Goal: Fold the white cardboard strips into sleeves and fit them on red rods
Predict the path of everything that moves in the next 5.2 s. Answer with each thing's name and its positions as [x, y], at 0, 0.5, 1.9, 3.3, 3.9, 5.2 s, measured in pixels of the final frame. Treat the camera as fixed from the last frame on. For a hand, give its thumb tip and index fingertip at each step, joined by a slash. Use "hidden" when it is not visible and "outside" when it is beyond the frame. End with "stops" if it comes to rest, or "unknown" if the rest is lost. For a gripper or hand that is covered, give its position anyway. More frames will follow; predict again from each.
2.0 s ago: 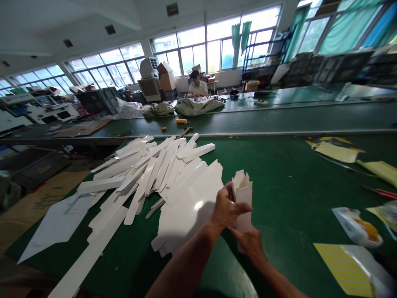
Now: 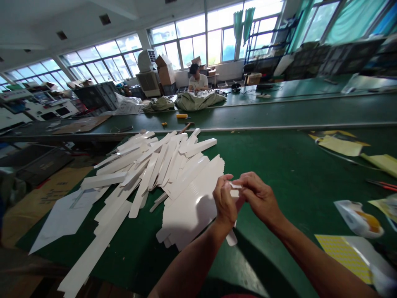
white cardboard sleeve: [234, 201] [237, 199] [132, 230] [112, 215] [90, 247] [124, 234]
left hand: [224, 181]/[232, 177] [259, 205]/[230, 177] [204, 217]/[184, 185] [167, 218]/[163, 202] [148, 205]/[139, 196] [220, 220]/[209, 197]
right hand: [241, 186]/[233, 186] [239, 195]/[232, 191] [196, 206]/[200, 211] [155, 208]/[167, 206] [204, 217]/[193, 203] [211, 182]/[211, 175]

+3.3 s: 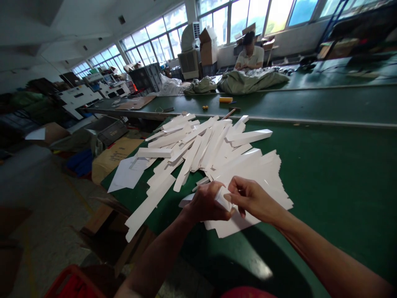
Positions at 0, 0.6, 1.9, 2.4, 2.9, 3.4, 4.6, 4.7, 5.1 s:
white cardboard sleeve: [214, 199] [157, 209] [182, 209] stops
white cardboard sleeve: hidden hidden [302, 201] [315, 175] [305, 175] [313, 194] [372, 210] [386, 211] outside
left hand: [227, 208]/[224, 190] [194, 186]/[187, 174] [294, 233]/[278, 200] [312, 212]/[292, 184] [309, 215]/[297, 195] [319, 223]/[307, 212] [384, 226]/[350, 183] [392, 218]/[371, 182] outside/[378, 183]
right hand: [224, 196]/[233, 197] [253, 215]/[239, 197] [318, 188]/[299, 175] [317, 160]/[302, 154] [294, 180]/[288, 171] [295, 236]/[283, 218] outside/[388, 217] outside/[394, 224] outside

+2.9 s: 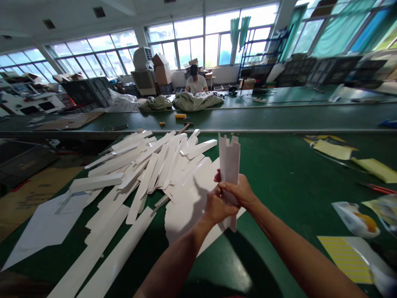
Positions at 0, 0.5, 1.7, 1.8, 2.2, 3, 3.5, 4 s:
white cardboard sleeve: [230, 175] [237, 188] [256, 191] [259, 190] [265, 197] [252, 203] [250, 199] [256, 200]
left hand: [238, 206]/[230, 192] [243, 210]/[238, 204] [266, 200]/[249, 175] [264, 194]/[255, 172] [267, 185]/[258, 172] [252, 183]/[251, 168] [265, 192]/[242, 173] [273, 202]/[243, 174]
right hand: [219, 182]/[219, 174] [231, 228]/[225, 215] [268, 188]/[264, 194] [273, 193]/[267, 198] [277, 194]/[273, 181] [264, 184]/[261, 181] [261, 186]/[254, 189] [263, 199]/[254, 193]

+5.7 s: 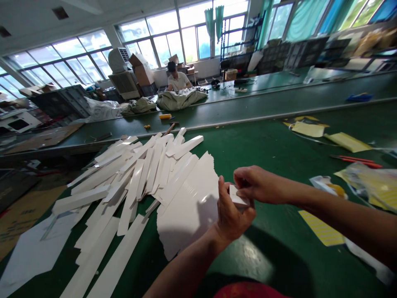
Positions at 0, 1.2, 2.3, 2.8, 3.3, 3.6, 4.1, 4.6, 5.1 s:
white cardboard sleeve: [238, 198] [108, 215] stops
white cardboard sleeve: hidden [213, 211] [229, 169] [227, 180] [238, 188] [239, 185] [236, 184] [234, 182] [238, 184]
left hand: [247, 199]/[222, 179] [216, 222]/[207, 204] [239, 183]/[222, 162] [233, 187]/[222, 178] unknown
right hand: [243, 193]/[244, 192] [219, 196]/[219, 202] [241, 184]/[222, 161] [231, 197]/[228, 182] [240, 184]/[235, 177] [244, 190]/[245, 195] [245, 184]/[241, 177] [242, 181]/[241, 177] [242, 175]/[241, 172]

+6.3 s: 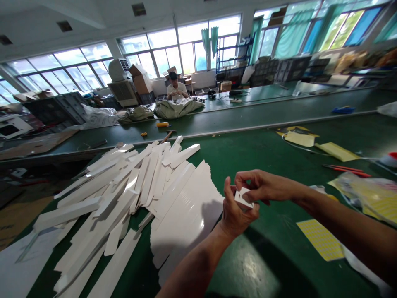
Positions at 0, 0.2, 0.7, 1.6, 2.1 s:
white cardboard sleeve: [243, 199] [242, 198] [240, 200] [238, 198] [169, 175]
left hand: [252, 204]/[226, 179] [252, 201]/[226, 179] [253, 202]/[224, 181] [246, 200]/[222, 180] [176, 175]/[160, 161]
right hand: [242, 200]/[242, 194] [242, 197]/[241, 193] [242, 196]/[244, 197] [236, 195]/[244, 192] [225, 183]/[233, 190]

